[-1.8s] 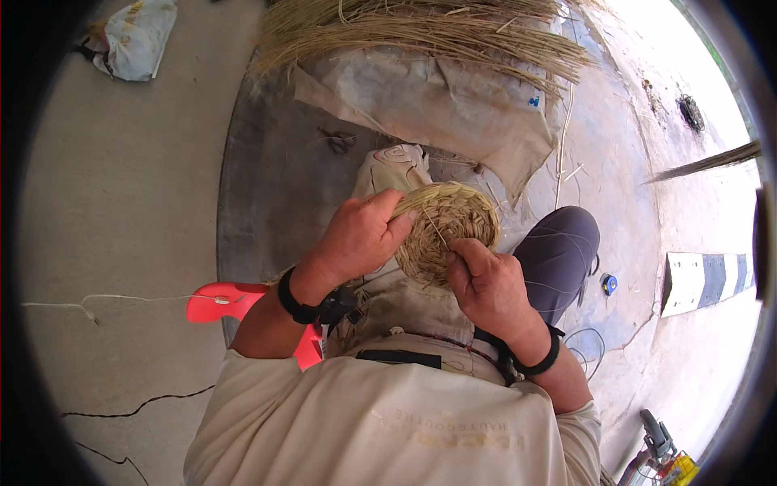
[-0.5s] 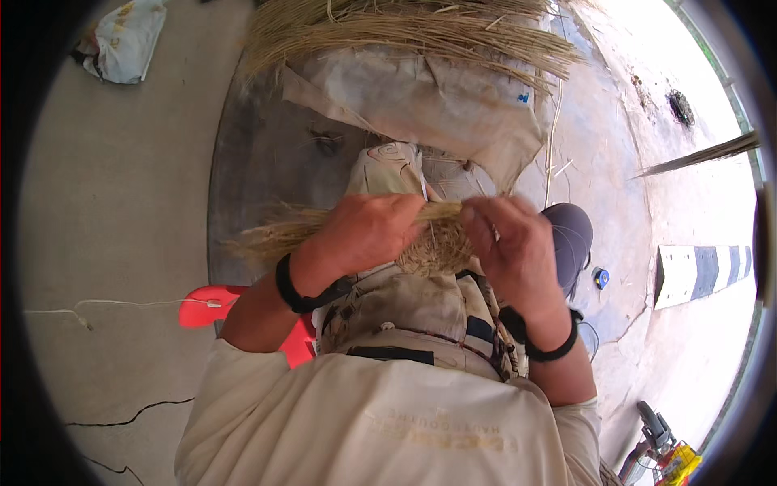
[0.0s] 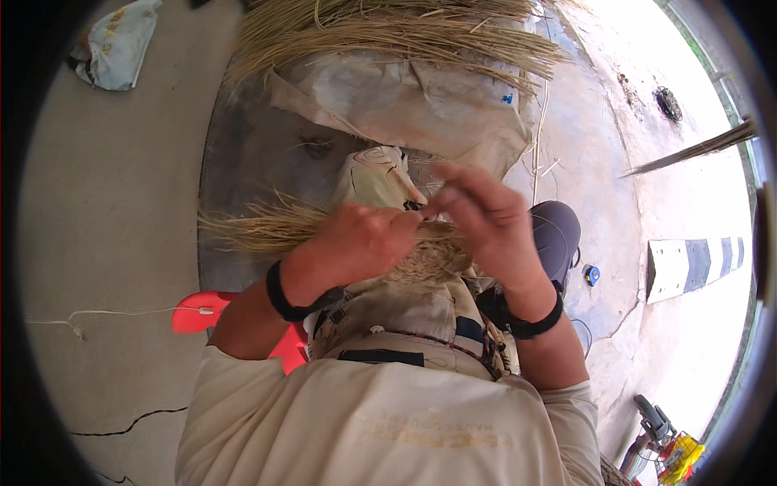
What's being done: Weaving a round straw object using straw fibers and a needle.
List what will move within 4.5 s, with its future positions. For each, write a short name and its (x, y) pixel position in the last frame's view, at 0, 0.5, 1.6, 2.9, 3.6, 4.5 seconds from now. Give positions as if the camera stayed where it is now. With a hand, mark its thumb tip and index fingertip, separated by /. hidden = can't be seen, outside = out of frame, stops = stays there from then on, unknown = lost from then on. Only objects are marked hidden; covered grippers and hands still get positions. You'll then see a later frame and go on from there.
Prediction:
round woven straw basket: (431, 252) (231, 184) (425, 282) (433, 265) (330, 172) (430, 221)
long threaded metal needle: hidden hidden hidden (372, 333) hidden (417, 223)
left hand: (406, 239)/(411, 220) (205, 172)/(198, 168) (426, 251)/(449, 233) (407, 255)/(413, 232) (300, 160)/(294, 158) (396, 201)/(387, 191)
right hand: (438, 195)/(431, 166) (707, 297)/(711, 282) (498, 216)/(476, 228) (384, 327)/(374, 317) (688, 276)/(686, 267) (430, 246)/(428, 244)

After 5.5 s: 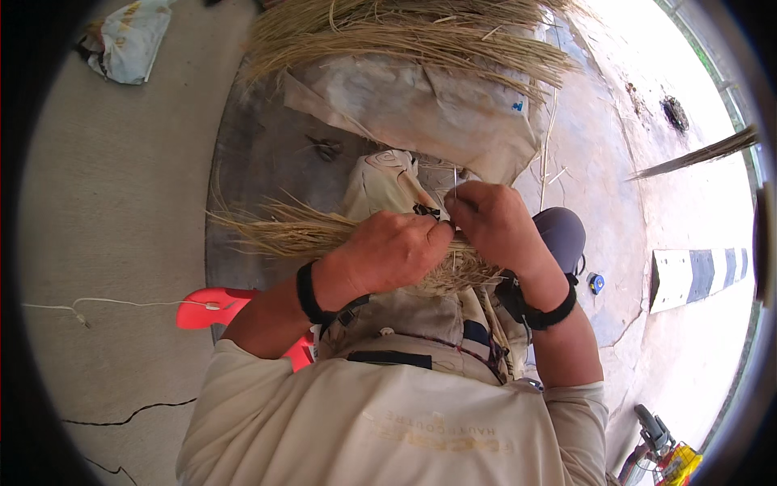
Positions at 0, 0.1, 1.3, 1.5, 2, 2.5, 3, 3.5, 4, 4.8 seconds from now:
round woven straw basket: (456, 260) (459, 264) (329, 210) (434, 278) (440, 286) (438, 288) (443, 286) (447, 273) (350, 184) (384, 183)
long threaded metal needle: (455, 186) (488, 140) hidden hidden hidden (460, 233) (431, 293) (392, 363) hidden hidden
left hand: (436, 245)/(430, 246) (436, 247)/(432, 242) (303, 189)/(295, 182) (408, 249)/(417, 227) (438, 251)/(449, 235) (405, 266)/(409, 246) (421, 259)/(426, 242) (423, 262)/(428, 243) (319, 170)/(308, 176) (346, 167)/(338, 165)
right hand: (453, 202)/(456, 202) (466, 175)/(462, 175) (677, 253)/(675, 236) (483, 220)/(463, 200) (527, 209)/(502, 226) (457, 261)/(464, 258) (481, 203)/(466, 199) (407, 352)/(395, 341) (697, 284)/(695, 272) (522, 280)/(516, 268)

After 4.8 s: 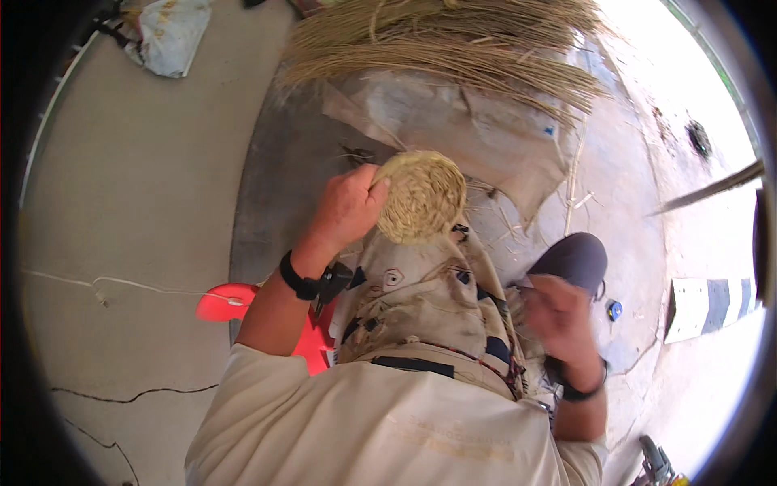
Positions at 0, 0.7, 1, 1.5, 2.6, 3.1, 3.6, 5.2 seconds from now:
round woven straw basket: (419, 197) (482, 229) (475, 229) (486, 267) (302, 193) (297, 202) (440, 233) (286, 192)
long threaded metal needle: hidden (461, 228) (460, 234) (492, 191) hidden hidden (483, 266) hidden
left hand: (384, 179)/(375, 176) (448, 222)/(441, 204) (441, 217)/(436, 200) (468, 250)/(461, 248) (282, 180)/(274, 175) (281, 186)/(275, 182) (419, 200)/(407, 192) (269, 176)/(260, 176)
right hand: (544, 300)/(540, 288) (471, 245)/(472, 246) (466, 259)/(469, 265) (486, 218)/(500, 226) (707, 307)/(711, 290) (686, 276)/(686, 284) (499, 282)/(502, 279) (709, 333)/(710, 328)

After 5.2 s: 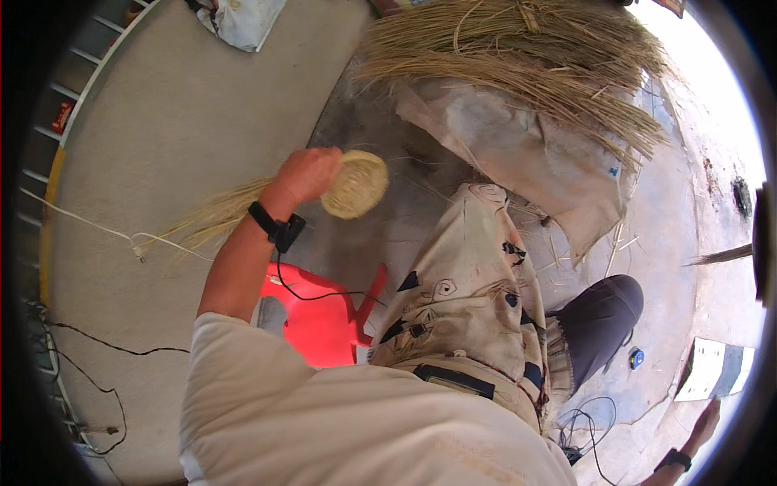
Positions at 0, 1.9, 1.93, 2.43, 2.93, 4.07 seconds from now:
round woven straw basket: (353, 185) (509, 318) (508, 319) (508, 303) (454, 210) (530, 270)
left hand: (339, 166)/(329, 163) (501, 290)/(515, 276) (502, 290)/(517, 276) (492, 286)/(491, 274) (431, 187)/(423, 184) (506, 245)/(501, 232)
right hand: (716, 396)/(718, 391) (568, 259)/(554, 259) (545, 268)/(535, 263) (471, 354)/(462, 339) (709, 363)/(714, 349) (520, 294)/(523, 289)

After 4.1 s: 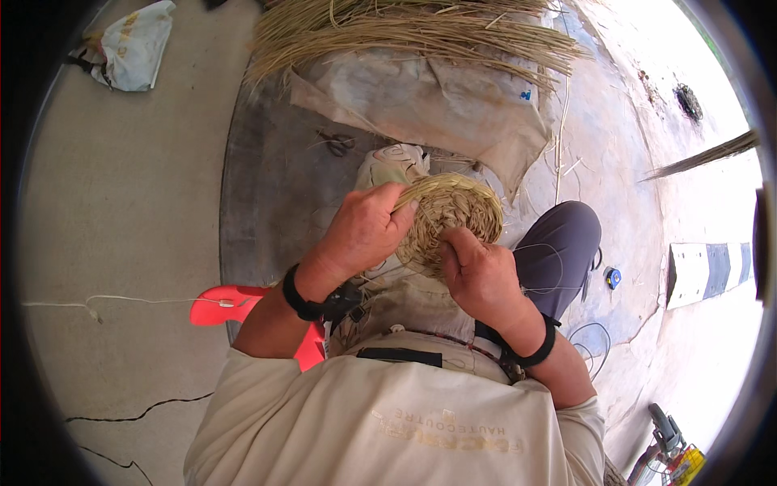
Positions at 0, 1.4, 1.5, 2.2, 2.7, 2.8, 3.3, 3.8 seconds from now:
round woven straw basket: (449, 224) (462, 250) (460, 249) (248, 182) (429, 266) (438, 276) (447, 282) (447, 282)
long threaded metal needle: hidden (460, 133) (459, 134) (455, 162) (451, 181) (450, 185) (474, 194) (494, 202)
left hand: (413, 204)/(407, 192) (443, 231)/(439, 228) (441, 229)/(438, 227) (227, 168)/(220, 168) (401, 237)/(418, 210) (423, 250)/(446, 220) (443, 249)/(465, 234) (417, 260)/(429, 237)
right hand: (445, 251)/(447, 245) (466, 164)/(461, 159) (459, 171)/(456, 162) (720, 296)/(718, 299) (516, 240)/(506, 203) (476, 227)/(457, 197) (540, 190)/(512, 201) (513, 217)/(496, 234)

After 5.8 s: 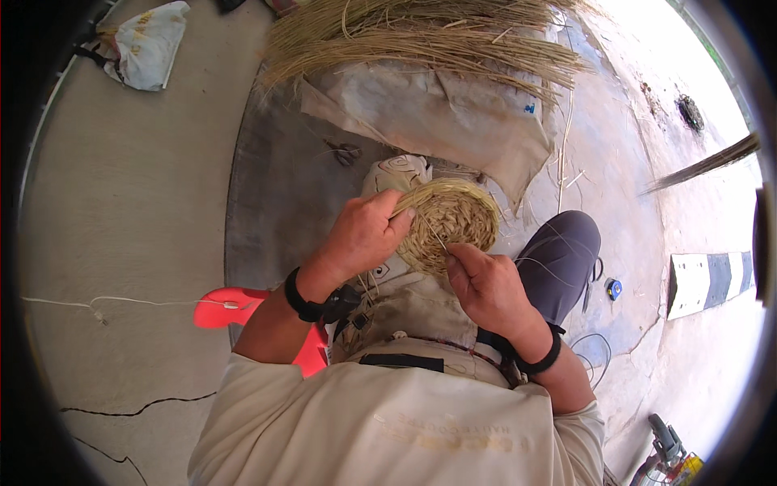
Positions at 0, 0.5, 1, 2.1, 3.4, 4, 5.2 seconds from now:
round woven straw basket: (446, 226) (460, 229) (469, 226) (464, 253) (439, 281) (449, 284) (445, 269)
long threaded metal needle: (436, 232) (447, 241) (446, 227) (507, 155) hidden (539, 172) (399, 332)
left hand: (410, 211)/(402, 199) (423, 217)/(416, 202) (433, 222)/(425, 208) (441, 243)/(440, 231) (422, 262)/(430, 244) (444, 250)/(463, 238) (424, 258)/(428, 239)
right hand: (450, 266)/(448, 255) (457, 267)/(458, 260) (452, 239)/(447, 249) (481, 177)/(472, 176) (485, 240)/(471, 214) (545, 185)/(524, 192) (416, 335)/(405, 326)

